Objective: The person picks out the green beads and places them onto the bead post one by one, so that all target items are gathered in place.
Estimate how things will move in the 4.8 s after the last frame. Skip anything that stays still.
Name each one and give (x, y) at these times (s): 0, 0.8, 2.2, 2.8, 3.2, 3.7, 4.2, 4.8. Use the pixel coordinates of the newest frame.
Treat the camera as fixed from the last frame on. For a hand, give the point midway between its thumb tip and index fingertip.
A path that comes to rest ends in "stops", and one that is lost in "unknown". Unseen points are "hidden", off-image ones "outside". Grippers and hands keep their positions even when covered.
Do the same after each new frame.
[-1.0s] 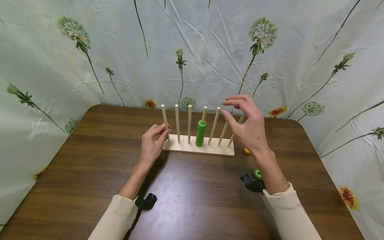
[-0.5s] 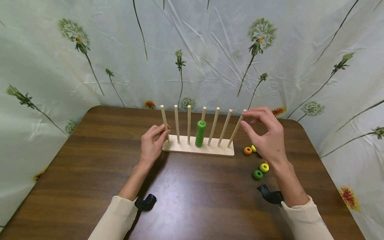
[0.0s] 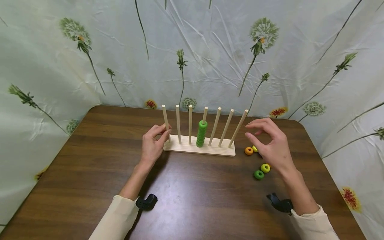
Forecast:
green wooden bead: (259, 175) (259, 175) (257, 165) (257, 151) (256, 139) (257, 124) (255, 110) (234, 106)
right hand: (246, 133) (255, 156) (255, 164) (254, 151) (254, 140) (257, 123) (257, 110) (236, 107)

